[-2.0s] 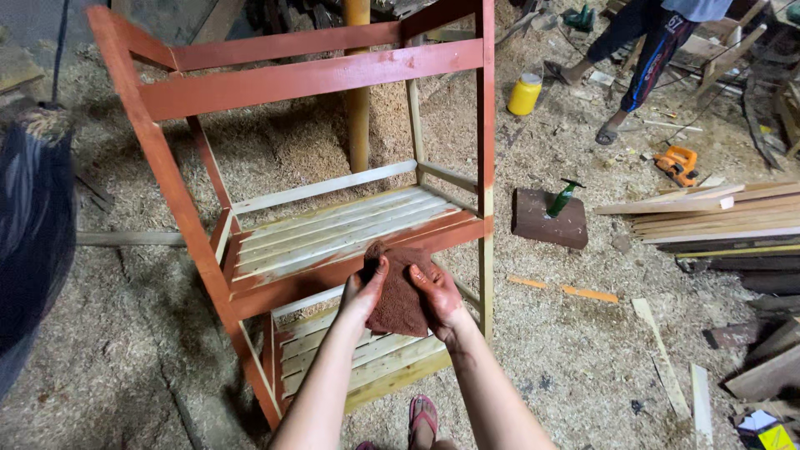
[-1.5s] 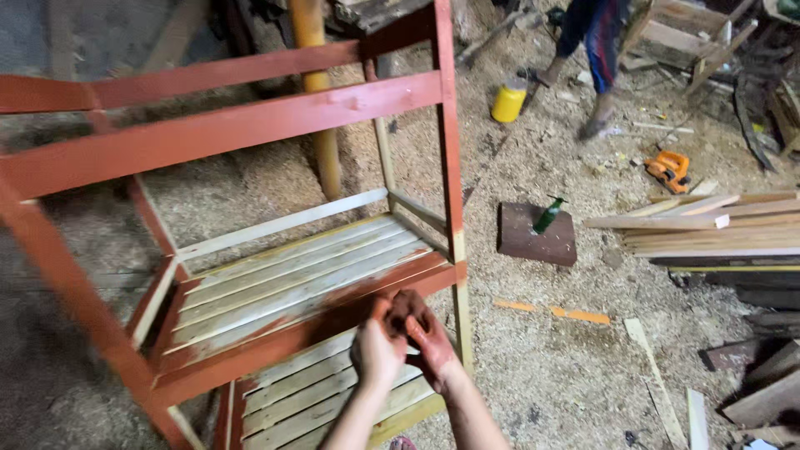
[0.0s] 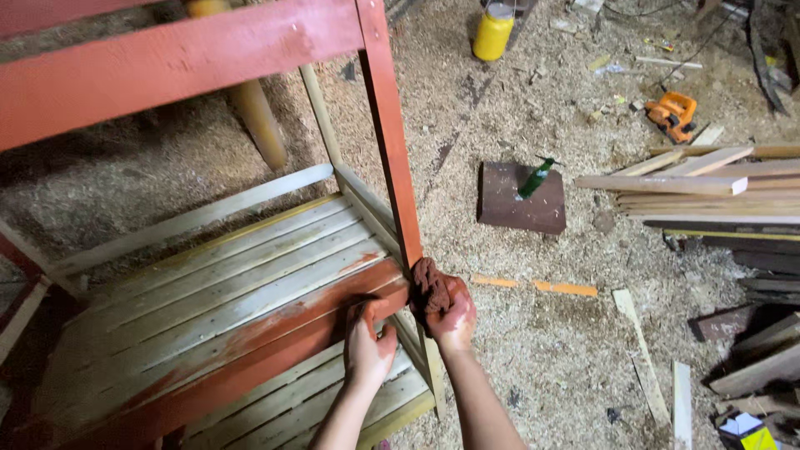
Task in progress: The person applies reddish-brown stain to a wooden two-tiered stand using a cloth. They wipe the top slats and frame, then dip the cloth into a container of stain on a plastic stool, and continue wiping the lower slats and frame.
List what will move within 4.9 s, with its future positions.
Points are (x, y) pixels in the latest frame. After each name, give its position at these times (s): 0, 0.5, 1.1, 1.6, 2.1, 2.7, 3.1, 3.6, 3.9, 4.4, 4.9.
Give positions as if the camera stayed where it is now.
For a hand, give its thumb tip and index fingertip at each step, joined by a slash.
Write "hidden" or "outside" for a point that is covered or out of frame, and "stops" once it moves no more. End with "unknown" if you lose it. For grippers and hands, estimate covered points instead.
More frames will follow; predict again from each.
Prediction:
reddish-brown stained cloth: (430, 288) (445, 292) (427, 288) (430, 303) (421, 250) (425, 292) (338, 333) (183, 407) (202, 408) (339, 347) (385, 330)
left hand: (390, 320)/(384, 296) (389, 325)/(382, 305) (378, 295)/(378, 291) (391, 313)/(385, 297) (391, 309)/(388, 293) (351, 343)/(350, 306) (241, 361)/(242, 337) outside/(108, 429) (140, 444)/(141, 416) (290, 354)/(291, 332) (304, 346)/(300, 338)
right hand: (430, 290)/(437, 267) (444, 294)/(453, 266) (423, 280)/(433, 258) (428, 306)/(441, 282) (428, 255)/(421, 222) (426, 301)/(435, 274) (332, 336)/(353, 313) (175, 424)/(207, 386) (212, 400)/(223, 376) (363, 341)/(364, 346) (400, 320)/(403, 306)

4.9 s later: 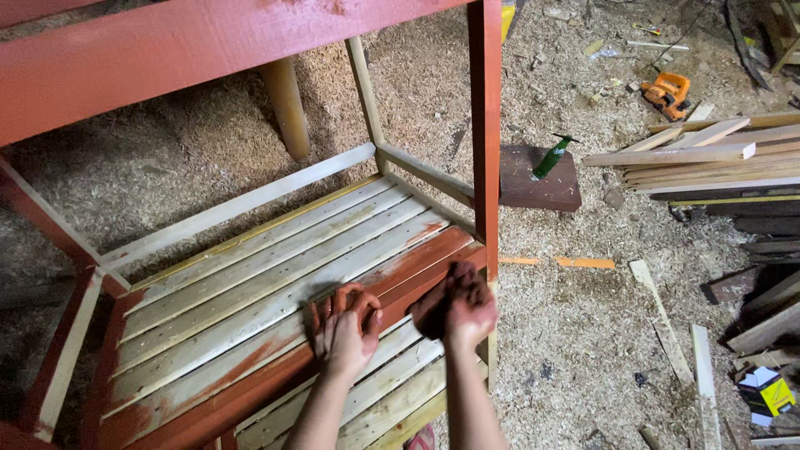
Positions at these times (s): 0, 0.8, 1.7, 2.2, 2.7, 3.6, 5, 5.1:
reddish-brown stained cloth: (455, 292) (397, 324) (420, 308) (419, 272) (455, 246) (454, 235) (462, 267) (457, 245)
left hand: (381, 312)/(375, 305) (370, 298)/(360, 290) (375, 301)/(358, 286) (419, 265)/(411, 251) (465, 209)/(451, 226) (453, 219)/(432, 228) (468, 243)/(445, 232) (468, 233)/(450, 222)
right hand: (469, 282)/(471, 268) (419, 321)/(412, 310) (425, 310)/(425, 288) (426, 282)/(432, 243) (510, 262)/(503, 244) (508, 284)/(503, 262) (499, 263)/(481, 260) (485, 248)/(483, 234)

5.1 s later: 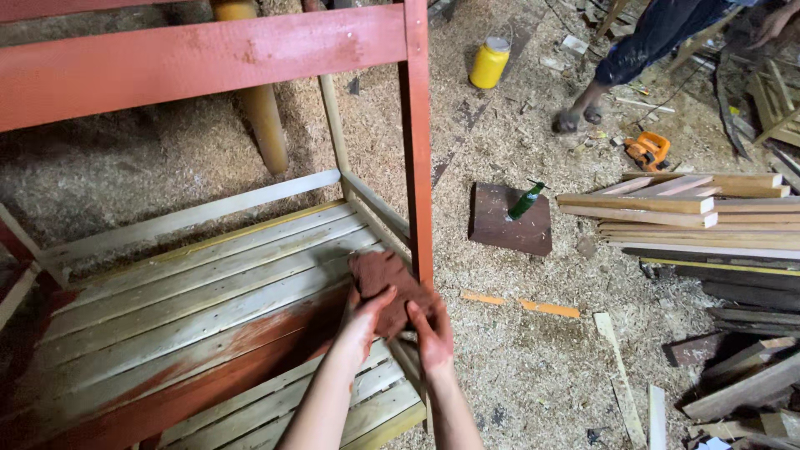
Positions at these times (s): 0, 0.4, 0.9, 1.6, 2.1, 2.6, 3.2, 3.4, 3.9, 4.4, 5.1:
reddish-brown stained cloth: (391, 290) (385, 284) (386, 282) (384, 276) (384, 278) (383, 279) (380, 278) (375, 271) (368, 261) (235, 312) (127, 311)
left hand: (399, 280)/(390, 265) (350, 286)/(338, 269) (348, 286)/(337, 269) (346, 289)/(336, 262) (345, 292)/(337, 264) (346, 288)/(336, 260) (342, 285)/(334, 258) (344, 288)/(334, 254) (207, 298)/(227, 272) (125, 347)/(119, 330) (49, 359)/(33, 332)
right hand: (416, 297)/(421, 281) (406, 325)/(420, 286) (418, 302)/(417, 286) (408, 291)/(418, 276) (409, 289)/(410, 284) (403, 288)/(404, 282) (367, 297)/(408, 271) (350, 289)/(400, 253) (341, 269)/(359, 231) (226, 297)/(226, 265) (147, 284)/(147, 305)

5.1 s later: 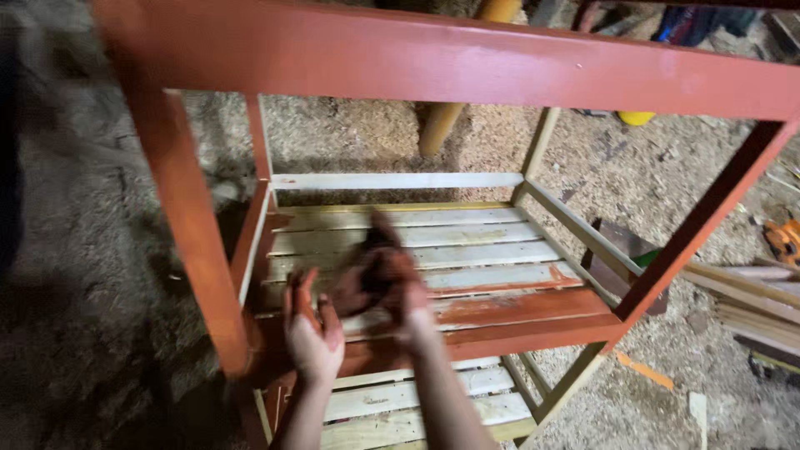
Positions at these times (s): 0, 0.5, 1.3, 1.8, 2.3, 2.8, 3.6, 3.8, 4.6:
reddish-brown stained cloth: (372, 273) (374, 301) (361, 294) (383, 287) (397, 288) (419, 286) (400, 290) (404, 286) (312, 309)
left hand: (320, 297)/(313, 269) (314, 311)/(305, 282) (313, 280)/(291, 253) (320, 285)/(298, 257) (319, 286)/(303, 258) (316, 293)/(299, 270) (308, 304)/(306, 276) (285, 361)/(282, 324) (295, 341)/(213, 331)
right hand: (398, 255)/(385, 271) (377, 328)/(374, 292) (337, 315)/(328, 300) (358, 299)/(376, 266) (357, 301)/(370, 277) (399, 299)/(397, 282) (386, 305)/(382, 289) (394, 305)/(410, 277) (317, 292)/(298, 280)

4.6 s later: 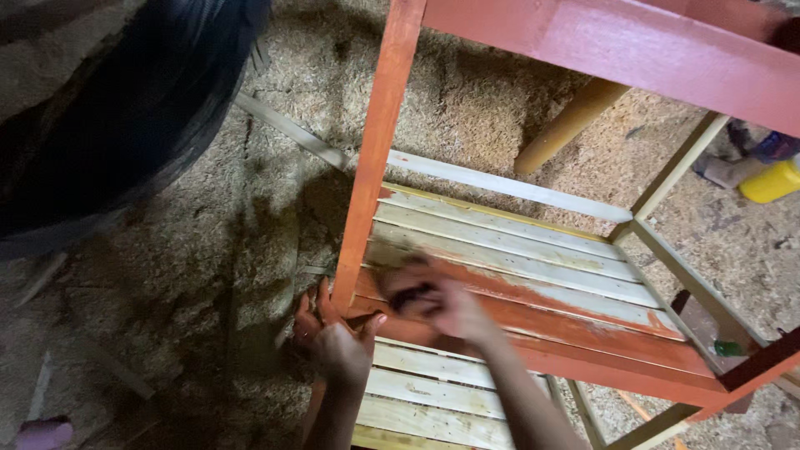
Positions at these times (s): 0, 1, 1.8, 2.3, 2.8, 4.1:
reddish-brown stained cloth: (410, 289) (436, 297) (387, 273) (498, 288) (424, 277) (413, 273)
left hand: (388, 314)/(320, 281) (385, 314)/(328, 289) (383, 313)/(323, 283) (386, 314)/(332, 304) (389, 314)/(335, 308) (351, 343)/(344, 297)
right hand: (420, 274)/(403, 258) (440, 304)/(426, 280) (371, 277)/(369, 257) (496, 272)/(499, 257) (384, 297)/(386, 269) (360, 309)/(370, 295)

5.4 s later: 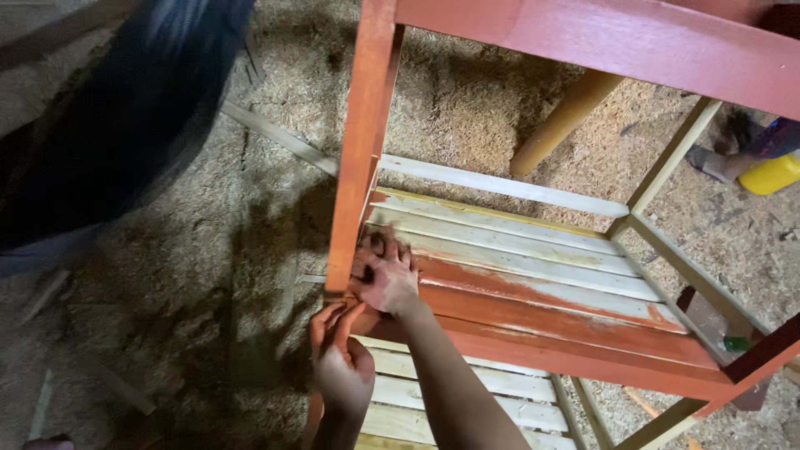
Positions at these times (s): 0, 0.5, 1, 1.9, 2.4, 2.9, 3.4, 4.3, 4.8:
reddish-brown stained cloth: (381, 256) (533, 288) (499, 280) (511, 276) (592, 283) (498, 276) (498, 261) (459, 229) (375, 216)
left hand: (347, 345)/(357, 305) (458, 305)/(447, 276) (454, 309)/(438, 268) (448, 301)/(428, 251) (440, 299)/(414, 250) (421, 291)/(417, 255) (419, 280)/(410, 249) (405, 288)/(390, 269) (404, 277)/(385, 254)
right hand: (343, 283)/(352, 236) (516, 307)/(533, 273) (468, 279)/(485, 248) (487, 292)/(491, 262) (594, 260)/(580, 261) (478, 295)/(482, 275) (488, 279)/(481, 266) (439, 242)/(448, 213) (359, 238)/(355, 213)

